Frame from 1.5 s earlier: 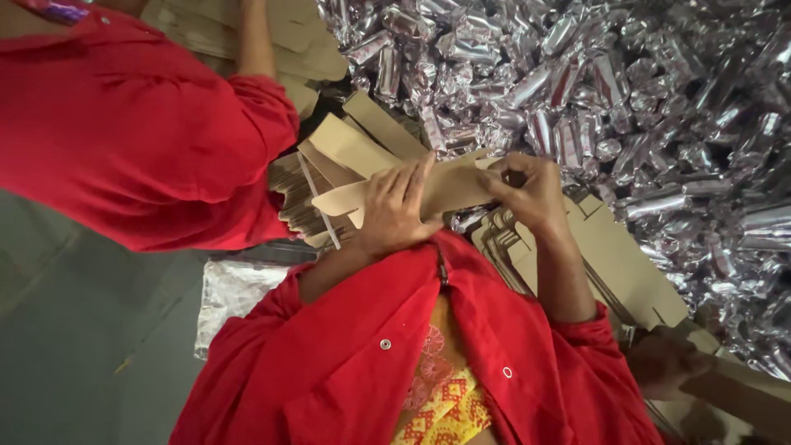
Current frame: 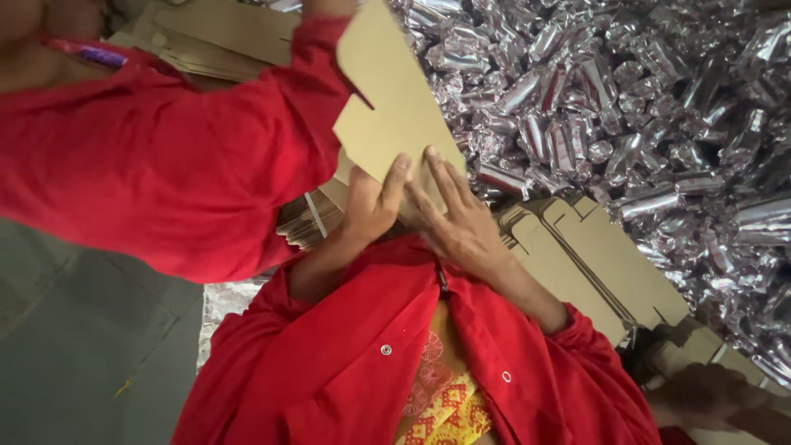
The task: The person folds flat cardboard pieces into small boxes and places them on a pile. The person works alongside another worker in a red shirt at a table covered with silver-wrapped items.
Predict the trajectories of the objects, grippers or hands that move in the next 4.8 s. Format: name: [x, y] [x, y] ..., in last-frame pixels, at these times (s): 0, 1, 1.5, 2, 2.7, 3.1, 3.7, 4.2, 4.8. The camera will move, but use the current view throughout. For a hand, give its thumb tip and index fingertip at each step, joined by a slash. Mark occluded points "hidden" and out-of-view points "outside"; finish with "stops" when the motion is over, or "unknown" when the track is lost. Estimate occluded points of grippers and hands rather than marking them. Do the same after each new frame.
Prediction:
brown cardboard box: [395, 105] [440, 181] [443, 194] [458, 228] [399, 181] [406, 188] [422, 182] [428, 197] [410, 206]
left hand: [409, 163]/[410, 153] [416, 198]/[414, 160] [413, 209]/[424, 184] [427, 271]/[462, 193] [433, 213]/[419, 143] [436, 216]/[421, 151] [420, 223]/[415, 159] [443, 228]/[436, 163] [446, 225]/[442, 165]
right hand: [427, 217]/[417, 173] [479, 187]/[525, 124] [490, 191]/[532, 132] [524, 214]/[519, 204] [501, 190]/[509, 145] [457, 203]/[456, 189] [454, 201]/[455, 198] [474, 184]/[471, 151] [465, 194]/[460, 161]

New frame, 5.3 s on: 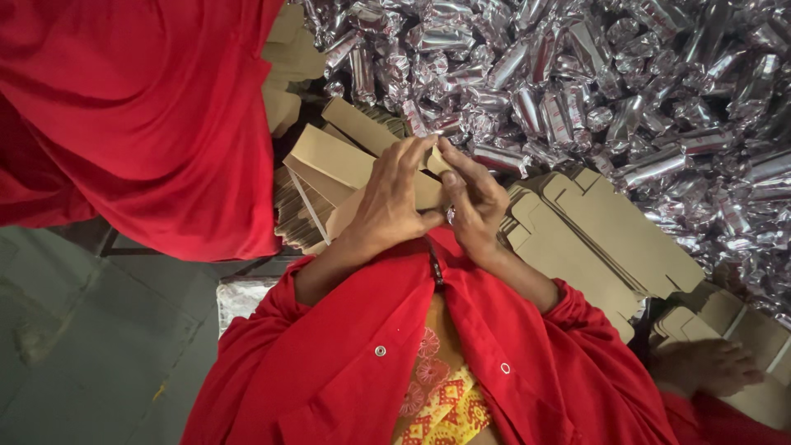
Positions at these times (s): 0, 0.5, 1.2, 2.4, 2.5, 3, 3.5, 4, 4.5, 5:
brown cardboard box: [402, 198] [399, 200] [543, 186] [357, 169] [362, 177] [421, 128] [437, 117] [450, 115] [446, 112] [441, 117]
silver-wrapped packets: hidden hidden hidden hidden hidden [524, 70] [575, 119] [517, 145] [400, 132] [403, 128]
left hand: [440, 211]/[428, 137] [442, 204]/[429, 140] [454, 251]/[468, 161] [372, 218]/[361, 151] [371, 221]/[367, 157] [400, 192]/[407, 120] [414, 180]/[434, 103] [423, 182]/[437, 107] [428, 176]/[449, 102] [423, 173]/[438, 100]
right hand: [450, 178]/[447, 155] [431, 192]/[428, 178] [600, 94]/[602, 84] [475, 165]/[481, 127] [488, 152]/[483, 110] [509, 105]/[525, 73] [574, 134]/[660, 78] [589, 70]/[643, 45] [413, 137]/[411, 130] [421, 141]/[402, 139]

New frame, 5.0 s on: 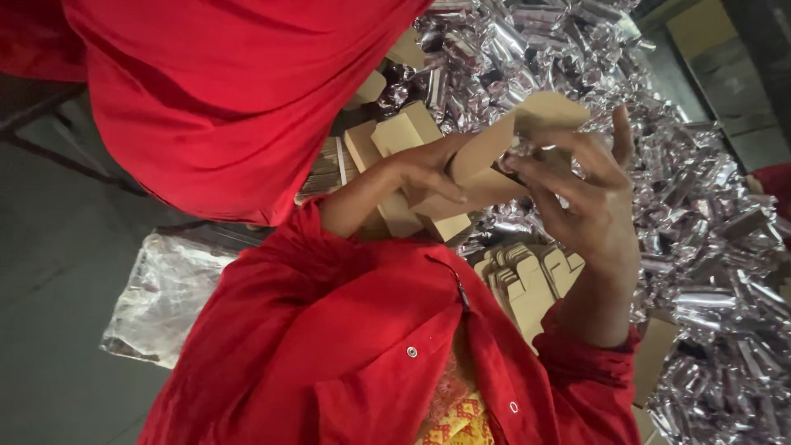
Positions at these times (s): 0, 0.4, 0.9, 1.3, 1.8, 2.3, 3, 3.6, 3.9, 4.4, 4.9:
brown cardboard box: [494, 163] [497, 161] [532, 169] [528, 169] [523, 192] [513, 184] [503, 183] [489, 195] [476, 194] [342, 218] [360, 197]
silver-wrapped packets: [510, 161] [501, 174] [502, 177] [502, 179] hidden hidden hidden hidden hidden hidden hidden
left hand: [462, 201]/[493, 149] [448, 206]/[479, 152] [486, 208]/[483, 136] [486, 206]/[483, 157] [484, 220]/[504, 151] [481, 212]/[491, 129] [474, 220]/[483, 139] [431, 206]/[442, 144] [375, 189]/[361, 150] [313, 201]/[286, 177] [317, 168]/[298, 143]
right hand: [515, 176]/[511, 169] [500, 193]/[499, 174] [495, 201]/[498, 174] [552, 180]/[573, 138] [525, 188]/[527, 157] [516, 182]/[518, 147] [509, 199]/[508, 191] [506, 196]/[543, 171] [511, 233]/[573, 212] [366, 288]/[349, 262] [394, 272]/[387, 257]

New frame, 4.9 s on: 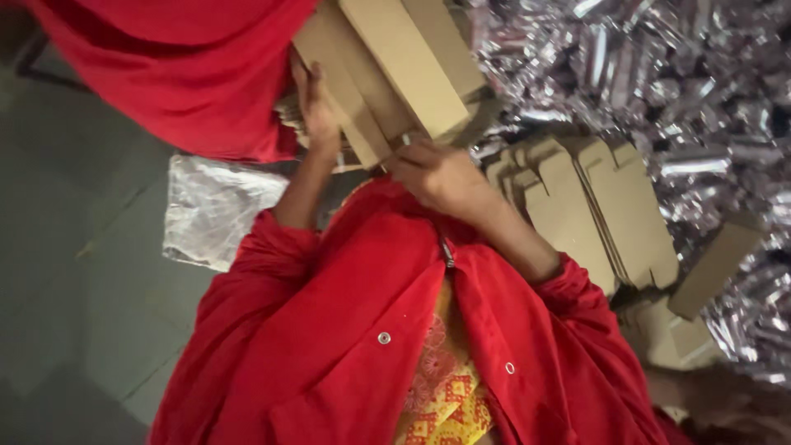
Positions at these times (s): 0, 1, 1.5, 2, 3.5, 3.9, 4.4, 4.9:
brown cardboard box: [566, 222] [607, 237] [656, 88] [515, 172] [570, 129] [539, 138] [528, 150] [487, 148]
left hand: [314, 61]/[290, 30] [435, 143]/[444, 130] [564, 165]/[586, 28] [450, 178]/[521, 92] [488, 146]/[499, 48] [494, 157]/[508, 76] [514, 157]/[559, 103] [508, 150]/[542, 109]
right hand: [411, 181]/[400, 164] [558, 216]/[573, 183] [667, 136]/[686, 116] [573, 138]/[619, 77] [612, 123]/[619, 111] [600, 136]/[642, 101] [552, 129]/[565, 80] [554, 158]/[568, 104]

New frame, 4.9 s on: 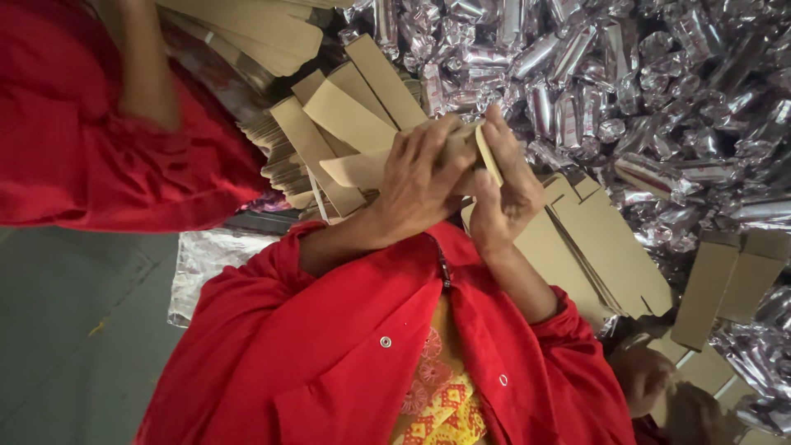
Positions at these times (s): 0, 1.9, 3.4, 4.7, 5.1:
brown cardboard box: [420, 167] [541, 115] [448, 99] [479, 80] [473, 90]
silver-wrapped packets: hidden hidden [539, 65] [513, 70] [498, 82]
left hand: [464, 181]/[476, 139] [528, 198]/[532, 181] [472, 126]/[420, 68] [479, 134]/[451, 44] [487, 135]/[453, 44]
right hand: [490, 176]/[492, 131] [639, 121]/[678, 108] [503, 70]/[512, 62] [551, 88]/[585, 60] [491, 107]/[503, 50]

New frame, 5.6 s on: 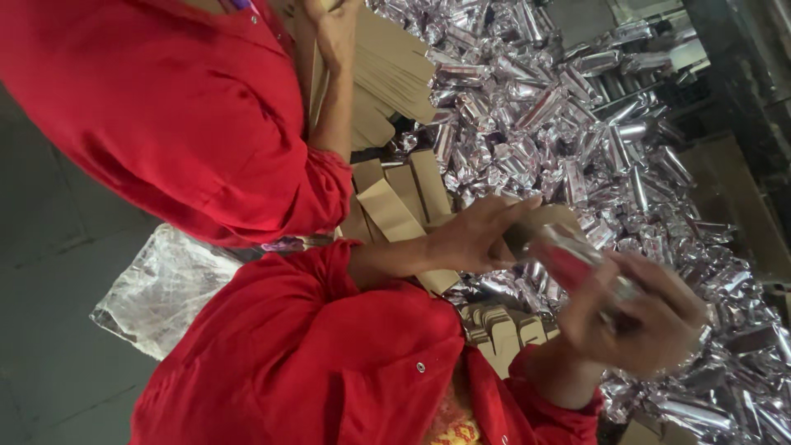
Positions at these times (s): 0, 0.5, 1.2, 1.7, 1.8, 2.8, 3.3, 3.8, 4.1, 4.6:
brown cardboard box: [525, 232] [523, 220] [526, 227] [518, 233] [508, 237] [502, 238] [497, 236] [502, 234] [502, 230] [506, 226]
silver-wrapped packets: [578, 266] [513, 221] hidden hidden hidden hidden hidden hidden hidden hidden
left hand: [516, 268]/[532, 196] [509, 253]/[521, 182] [502, 257]/[513, 215] [503, 260]/[516, 216] [508, 267]/[517, 211] [511, 254]/[522, 205] [505, 248]/[517, 205] [500, 245]/[514, 203] [508, 244]/[517, 204] [508, 242]/[520, 203]
right hand: [618, 261]/[628, 278] [510, 236]/[522, 233] [497, 248]/[511, 235] [518, 238]/[530, 210] [524, 243]/[535, 213] [507, 232]/[514, 221] [500, 234]/[516, 229] [505, 232]/[517, 236] [503, 231]/[514, 234] [499, 231]/[513, 226]

